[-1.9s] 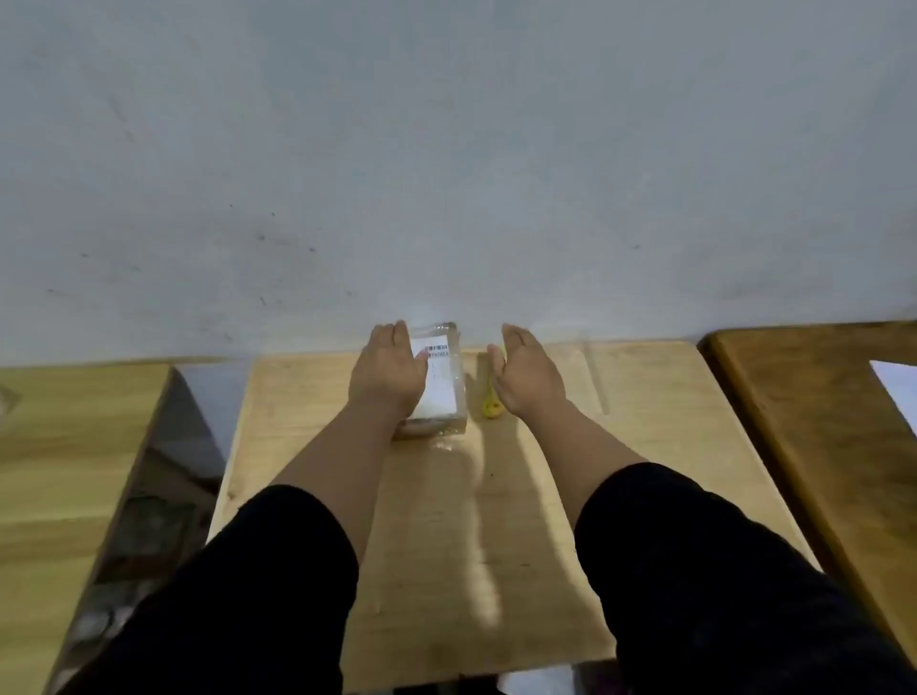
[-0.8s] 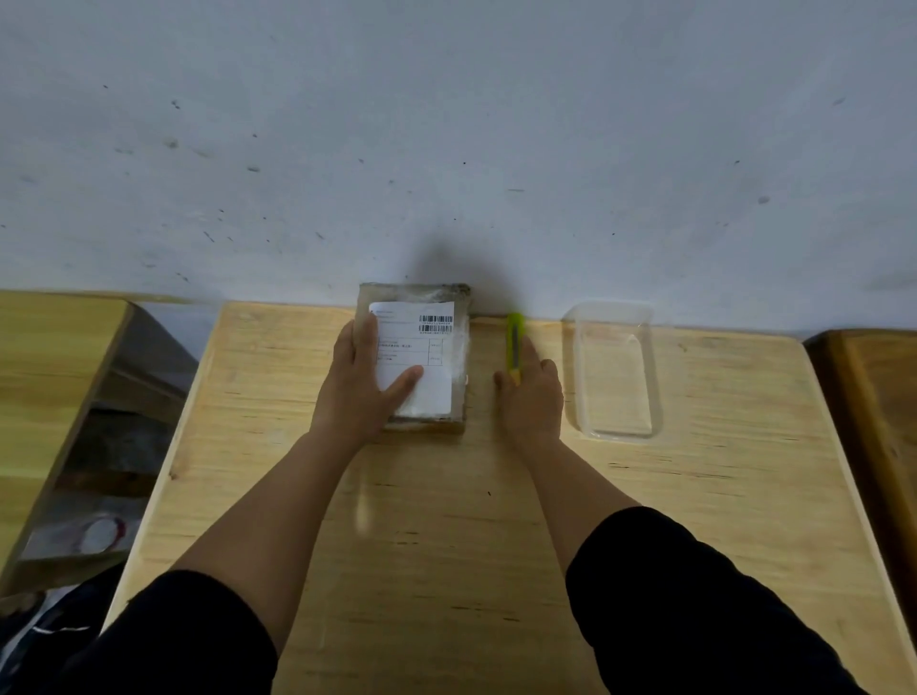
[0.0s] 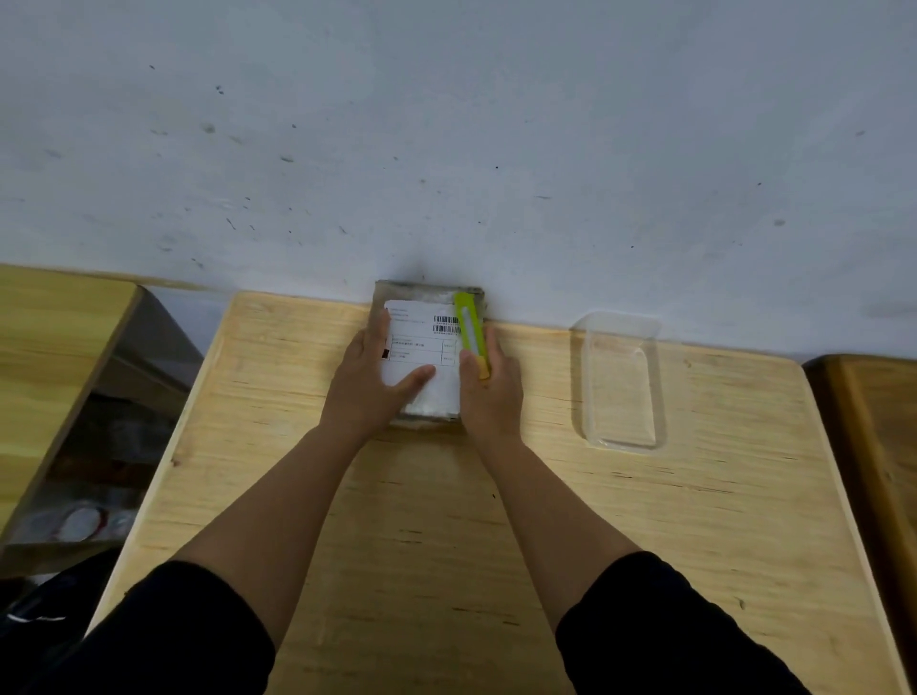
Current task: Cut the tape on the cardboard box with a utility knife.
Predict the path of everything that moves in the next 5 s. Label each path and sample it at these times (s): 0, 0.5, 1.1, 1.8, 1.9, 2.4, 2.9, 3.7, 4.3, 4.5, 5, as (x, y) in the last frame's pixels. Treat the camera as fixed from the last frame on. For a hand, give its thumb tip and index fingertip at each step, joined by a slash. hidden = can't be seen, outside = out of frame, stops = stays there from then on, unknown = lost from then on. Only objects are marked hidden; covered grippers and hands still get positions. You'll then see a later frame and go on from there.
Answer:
cardboard shipping box: (426, 353) (405, 444) (392, 569) (406, 563) (407, 562) (411, 558) stops
yellow-green utility knife: (473, 337) (466, 399) (489, 484) (479, 459) (480, 444) (455, 413) (450, 408) (486, 411) (503, 405) (465, 409) (507, 422)
left hand: (430, 363)/(381, 302) (415, 446)/(359, 371) (405, 547)/(357, 460) (405, 524)/(352, 446) stops
right hand: (468, 349)/(491, 322) (456, 431)/(476, 397) (474, 545)/(482, 499) (470, 510)/(471, 470) (474, 492)/(476, 452) (455, 453)/(443, 422) (454, 447)/(435, 418) (498, 448)/(475, 418) (515, 443)/(491, 413) (474, 446)/(452, 418) (521, 459)/(499, 426)

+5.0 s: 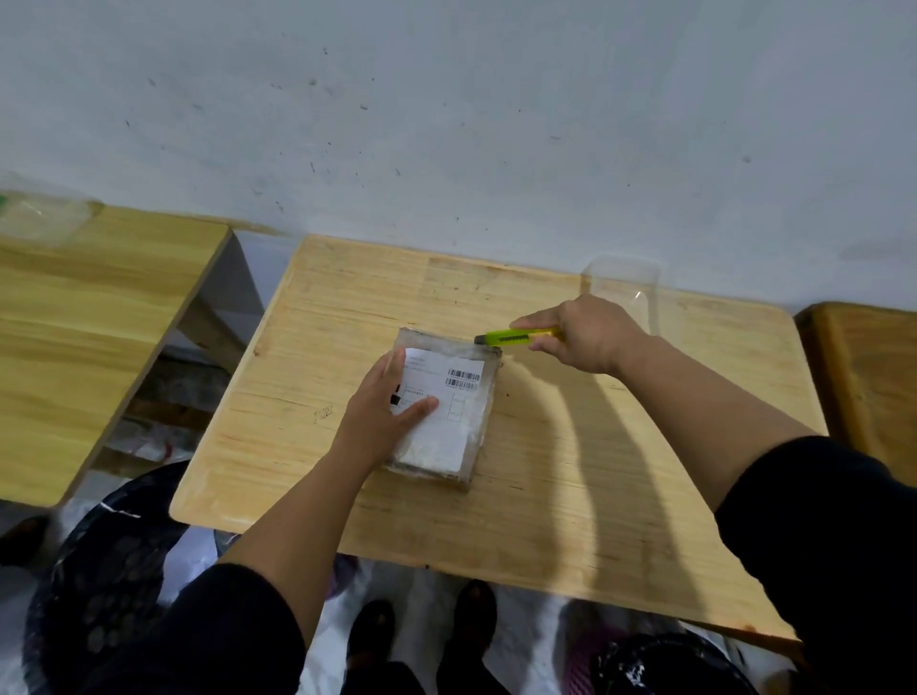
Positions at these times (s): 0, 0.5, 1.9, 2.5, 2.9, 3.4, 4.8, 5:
yellow-green utility knife: (520, 337) (523, 402) (424, 471) (446, 467) (490, 472) (476, 434) (473, 408) (493, 404)
left hand: (434, 393)/(399, 337) (440, 409)/(399, 342) (409, 405)/(397, 346) (413, 405)/(399, 346) (413, 400)/(397, 345) (413, 399)/(395, 345) stops
right hand: (528, 338)/(512, 318) (529, 418)/(533, 391) (438, 482)/(421, 451) (467, 474)/(439, 447) (508, 479)/(478, 455) (478, 436)/(478, 423) (460, 423)/(502, 393) (490, 419)/(518, 393)

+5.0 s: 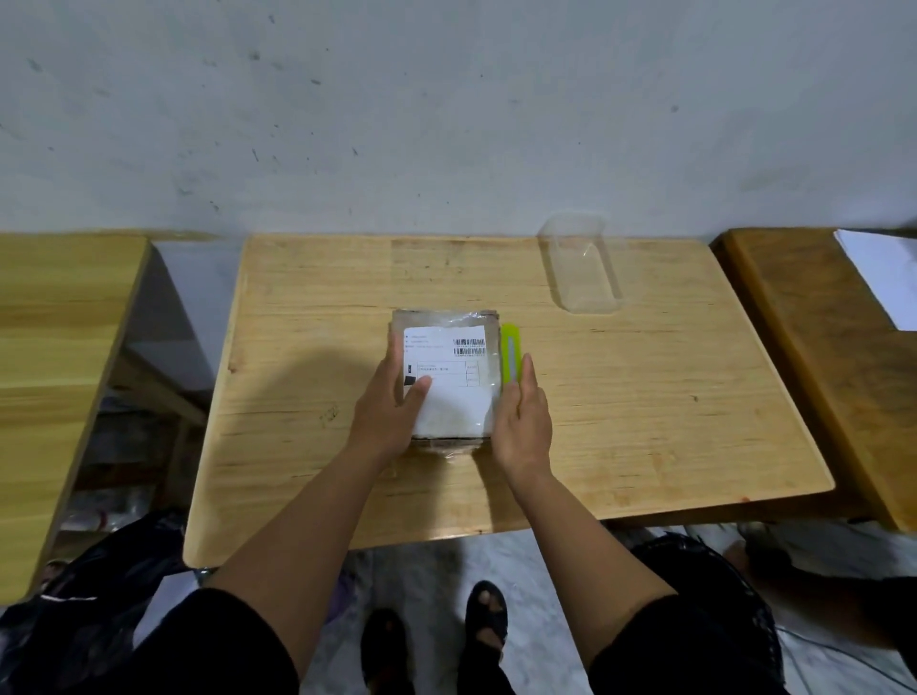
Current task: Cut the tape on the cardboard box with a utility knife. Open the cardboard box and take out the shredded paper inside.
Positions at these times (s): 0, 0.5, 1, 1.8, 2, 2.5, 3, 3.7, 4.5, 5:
cardboard shipping box: (446, 381) (450, 379) (446, 382) (443, 383) (437, 369) (463, 360) stops
yellow-green utility knife: (512, 363) (529, 292) (521, 273) stops
left hand: (427, 372)/(395, 326) (429, 370)/(397, 325) (432, 370)/(397, 327) (452, 433)/(370, 380) (409, 398)/(342, 351) (430, 353)/(395, 323) (448, 403)/(386, 329) (447, 389)/(387, 333) (455, 394)/(388, 346) (426, 366)/(390, 337)
right hand: (514, 376)/(529, 348) (536, 306)/(527, 290) (524, 287)/(531, 269) (481, 314)/(468, 299) (500, 328)/(495, 310) (500, 407)/(529, 360) (499, 400)/(498, 392) (528, 258)/(530, 241) (499, 276)/(504, 250) (510, 333)/(516, 291)

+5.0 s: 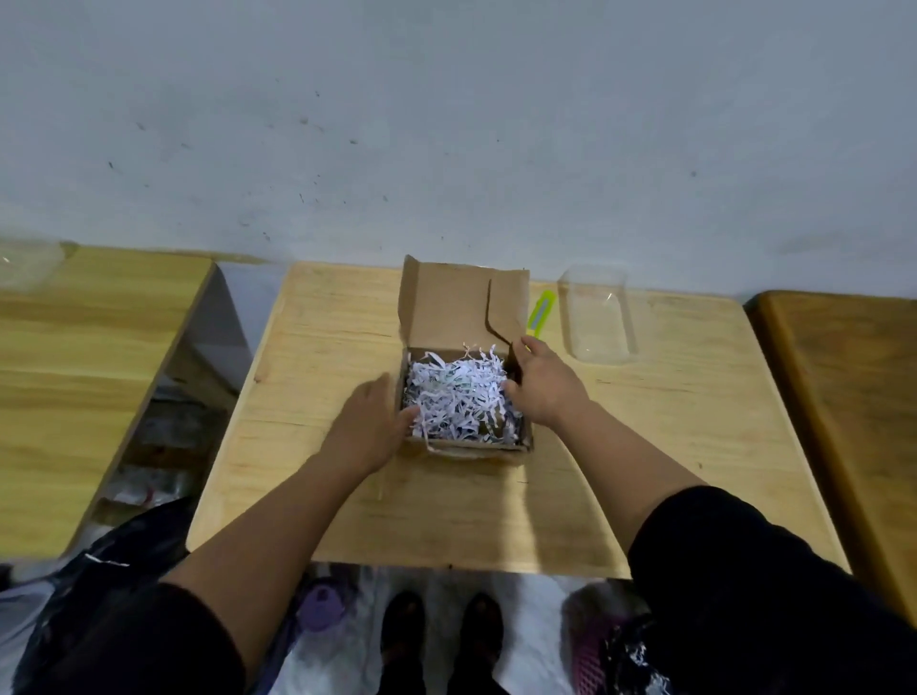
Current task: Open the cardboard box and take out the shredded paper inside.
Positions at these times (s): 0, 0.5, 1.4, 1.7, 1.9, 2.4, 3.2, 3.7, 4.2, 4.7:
bunch of white shredded paper: (460, 397) (460, 397) (465, 396) (465, 397) (467, 395) (477, 359) (489, 266) (536, 118) outside outside
left hand: (417, 400)/(391, 369) (453, 376)/(444, 324) (458, 401)/(457, 357) (456, 402)/(458, 362) (461, 401)/(462, 363) (471, 392)/(469, 331) (475, 310)/(480, 222) (503, 183)/(535, 67) (711, 56)/outside outside
right hand: (503, 377)/(517, 337) (483, 391)/(494, 333) (470, 426)/(480, 351) (462, 428)/(475, 357) (466, 428)/(471, 359) (474, 398)/(474, 330) (493, 318)/(494, 222) (524, 202)/(538, 71) (741, 73)/outside outside

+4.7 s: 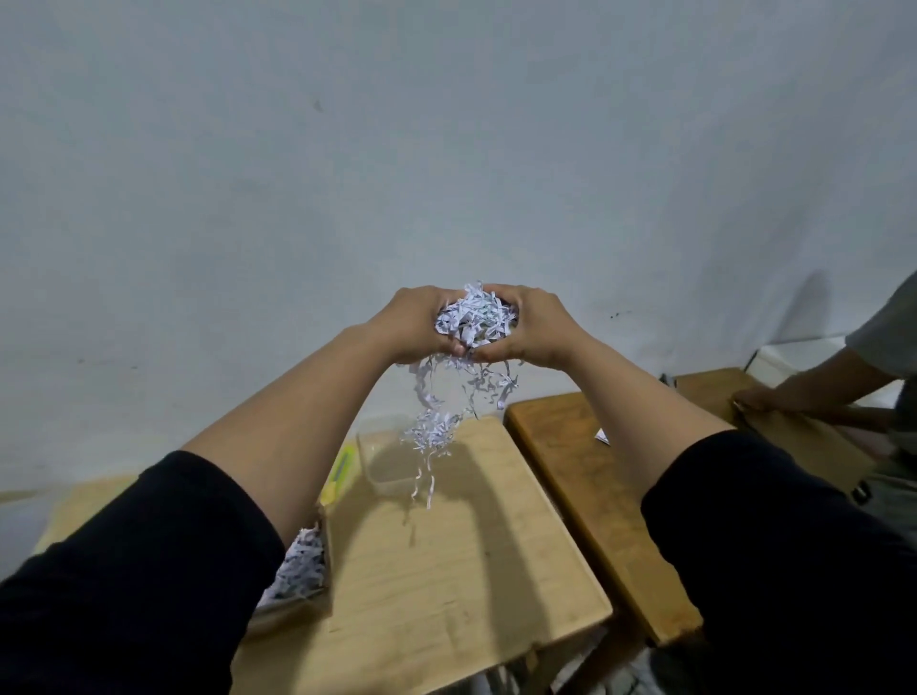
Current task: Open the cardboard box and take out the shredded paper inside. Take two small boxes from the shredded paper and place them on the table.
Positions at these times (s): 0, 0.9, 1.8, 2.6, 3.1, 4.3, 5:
bunch of white shredded paper: (476, 320) (456, 539) (449, 553) (436, 579) (442, 587) stops
left hand: (464, 355)/(473, 299) (459, 557)/(441, 509) (417, 540)/(412, 530) (398, 555)/(391, 559) (427, 544)/(424, 540) (431, 539)/(426, 518) (393, 524)/(399, 518)
right hand: (475, 360)/(471, 299) (465, 555)/(458, 496) (486, 514)/(480, 510) (485, 530)/(486, 534) (457, 528)/(457, 531) (440, 515)/(436, 517) (452, 515)/(448, 501)

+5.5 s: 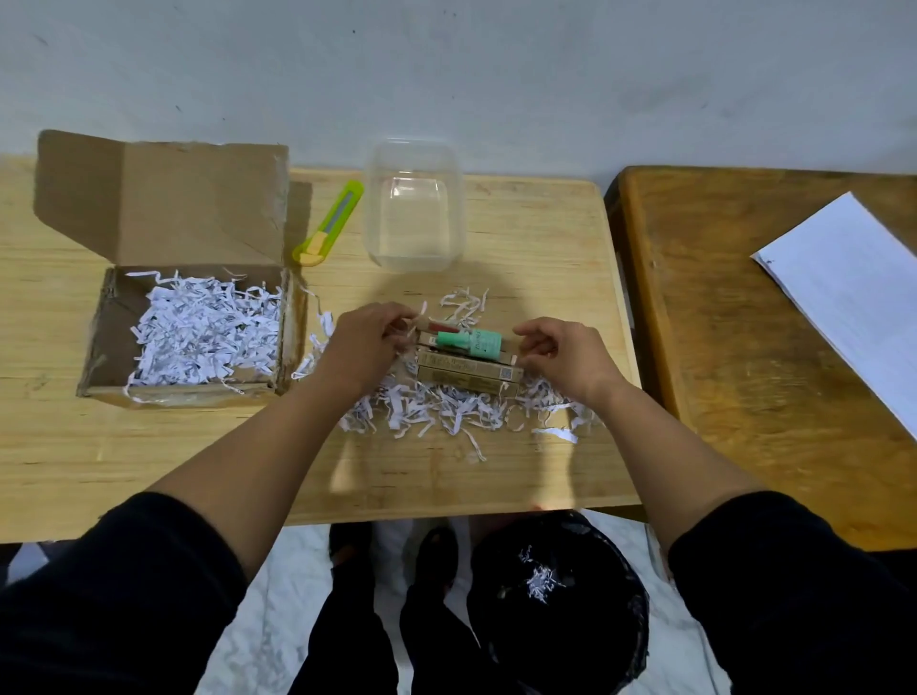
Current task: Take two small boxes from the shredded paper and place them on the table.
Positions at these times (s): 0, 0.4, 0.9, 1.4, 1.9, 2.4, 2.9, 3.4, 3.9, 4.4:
small brown box with green bottle picture: (466, 342) (466, 342) (465, 345) (464, 336) (467, 321) (489, 300) (540, 222) (530, 225) stops
left hand: (394, 336)/(411, 313) (434, 385)/(432, 350) (428, 354)/(420, 334) (420, 343)/(421, 296) (423, 325)/(423, 287) (414, 343)/(419, 316) (408, 343)/(419, 327) (410, 348)/(419, 327) (419, 369)/(419, 341) (425, 398)/(414, 345)
right hand: (521, 360)/(514, 329) (483, 395)/(496, 338) (492, 345)/(502, 316) (486, 350)/(486, 321) (499, 346)/(505, 308) (513, 326)/(525, 294) (539, 241)/(567, 234) (532, 252)/(554, 238) (485, 392)/(481, 347) (503, 357)/(499, 342)

